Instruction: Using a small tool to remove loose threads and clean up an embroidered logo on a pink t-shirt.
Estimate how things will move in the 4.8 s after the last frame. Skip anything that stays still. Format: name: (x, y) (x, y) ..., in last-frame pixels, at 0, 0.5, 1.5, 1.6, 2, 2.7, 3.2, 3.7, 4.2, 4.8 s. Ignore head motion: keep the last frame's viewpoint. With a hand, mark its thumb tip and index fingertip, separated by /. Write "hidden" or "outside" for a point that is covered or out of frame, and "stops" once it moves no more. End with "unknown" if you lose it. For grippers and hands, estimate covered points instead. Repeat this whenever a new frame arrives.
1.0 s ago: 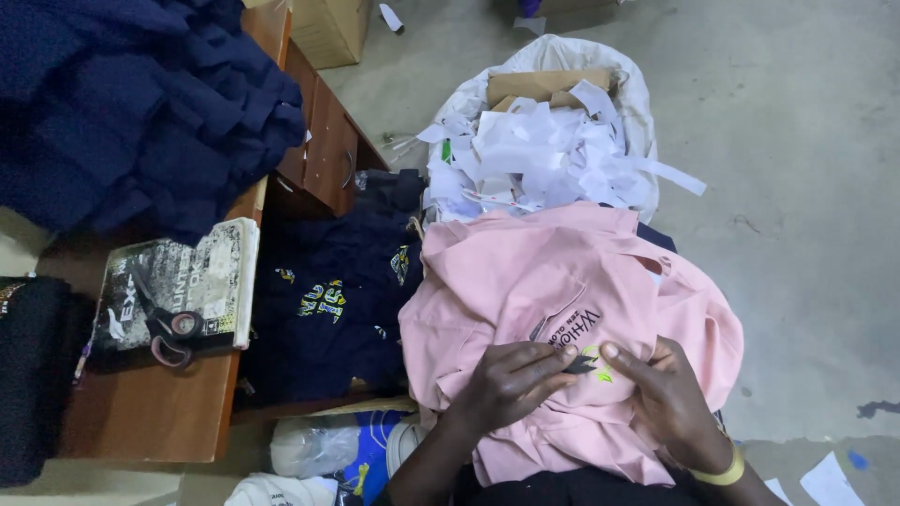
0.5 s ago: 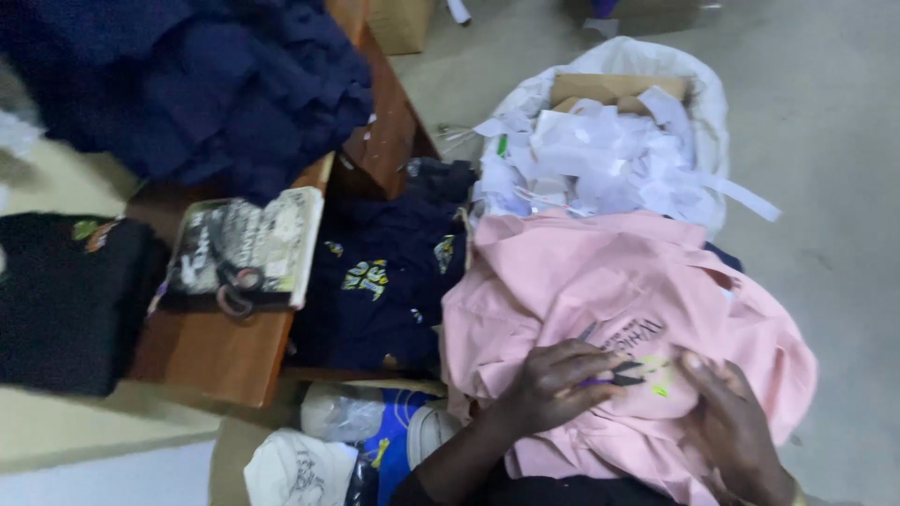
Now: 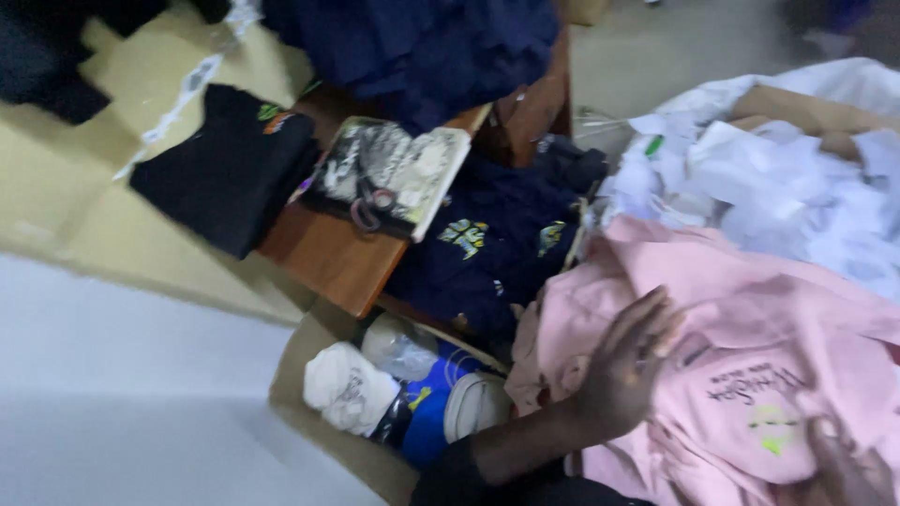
small black thread snips: (647, 354) (767, 440) (778, 437) (781, 435) (783, 434) (776, 433) (782, 438) (786, 484) (799, 485) (806, 484)
pink embroidered t-shirt: (724, 368) (773, 393) (782, 391) (783, 388) (784, 389) (775, 391) (783, 394) (792, 389) stops
left hand: (674, 355)/(682, 313) (773, 466)/(788, 405) (776, 450)/(796, 408) (777, 450)/(797, 407) (778, 448)/(799, 408) (770, 440)/(794, 410) (769, 436)/(795, 416) (793, 498)/(812, 459) (806, 494)/(824, 461) (811, 495)/(821, 456)
right hand: (760, 398)/(749, 385) (841, 437)/(836, 413) (836, 442)/(838, 409) (833, 442)/(829, 416) (836, 444)/(837, 415) (825, 443)/(807, 449) (832, 444)/(822, 430) (870, 439)/(843, 456) (882, 440)/(853, 420) (865, 435)/(838, 468)

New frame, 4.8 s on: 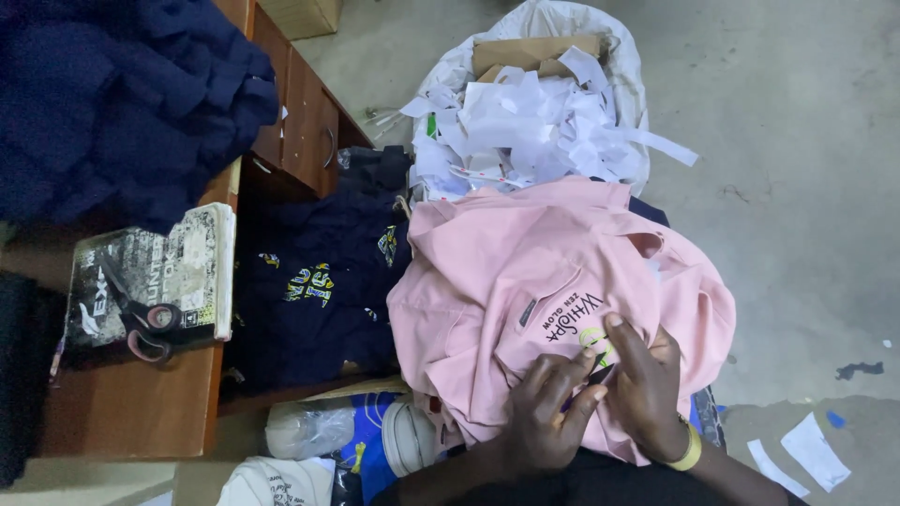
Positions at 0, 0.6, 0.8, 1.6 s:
right hand: (610, 315)/(607, 352) (612, 314)/(602, 343) (610, 317)/(593, 330) (609, 322)/(598, 341)

